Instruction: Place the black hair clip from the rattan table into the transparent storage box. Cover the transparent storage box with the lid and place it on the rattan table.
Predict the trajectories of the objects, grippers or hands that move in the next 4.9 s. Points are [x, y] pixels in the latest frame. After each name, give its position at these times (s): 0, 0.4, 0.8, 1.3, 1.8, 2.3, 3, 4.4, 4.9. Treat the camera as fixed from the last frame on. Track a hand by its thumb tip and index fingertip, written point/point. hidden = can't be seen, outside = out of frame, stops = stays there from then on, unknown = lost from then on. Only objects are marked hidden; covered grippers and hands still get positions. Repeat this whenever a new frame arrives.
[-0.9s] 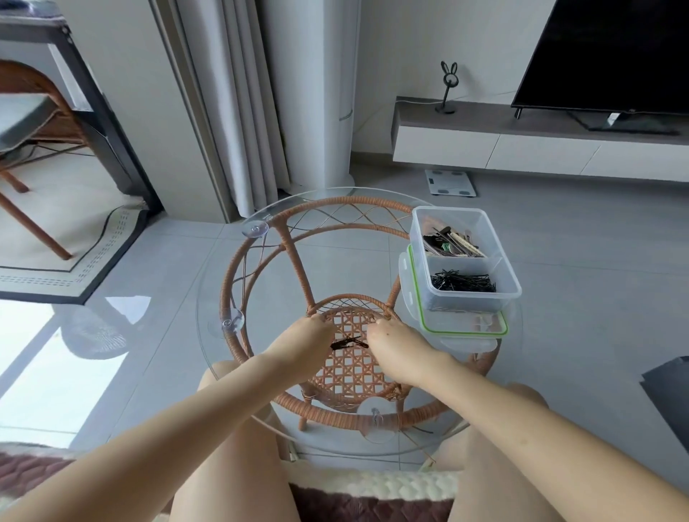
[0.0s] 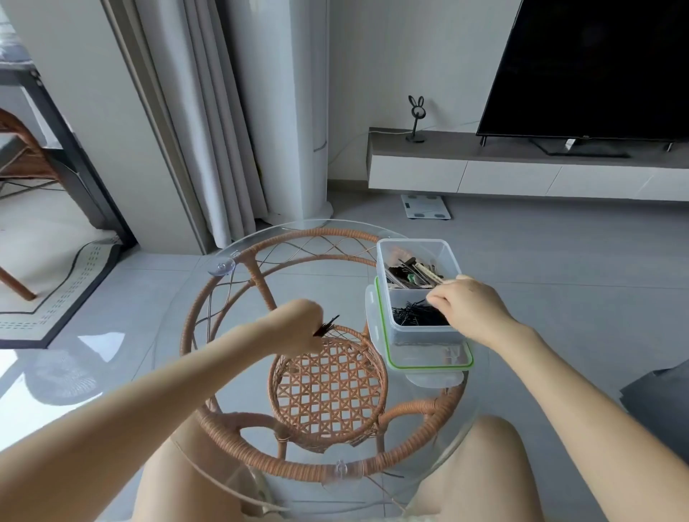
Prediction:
transparent storage box: [421, 291] [421, 291] [418, 295] [305, 348] [303, 352] [317, 354] stops
green-rimmed lid with flower print: [420, 333] [420, 333] [420, 333] [420, 333] [420, 333] [393, 261] [317, 340] stops
left hand: [322, 339]/[314, 332] [432, 310]/[416, 306] [381, 269]/[387, 267] [233, 306]/[230, 329] [226, 342]/[228, 351] [248, 297]/[248, 299] [257, 310]/[248, 324] [253, 310]/[234, 315] [253, 306]/[239, 352]
right hand: [439, 293]/[451, 314] [474, 306]/[487, 295] [471, 319]/[465, 317] [375, 335]/[365, 335] [422, 394]/[409, 359] [446, 241]/[441, 222] [379, 300]/[378, 301] [376, 300]/[380, 284] [374, 325]/[398, 355]

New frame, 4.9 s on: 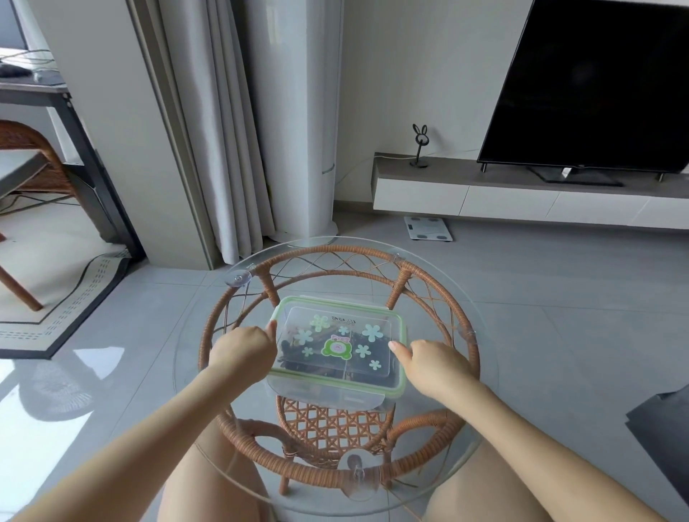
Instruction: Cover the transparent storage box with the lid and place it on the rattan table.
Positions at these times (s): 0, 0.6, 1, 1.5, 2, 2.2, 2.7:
left hand: [276, 315]/[261, 359] [278, 322]/[275, 364] [296, 291]/[276, 311] [319, 353]/[289, 396] [303, 326]/[303, 358] [310, 322]/[294, 358] [312, 330]/[297, 371]
right hand: [391, 335]/[413, 365] [389, 341]/[394, 370] [376, 367]/[385, 412] [376, 326]/[394, 338] [378, 326]/[395, 356] [378, 330]/[404, 357] [375, 354]/[400, 392]

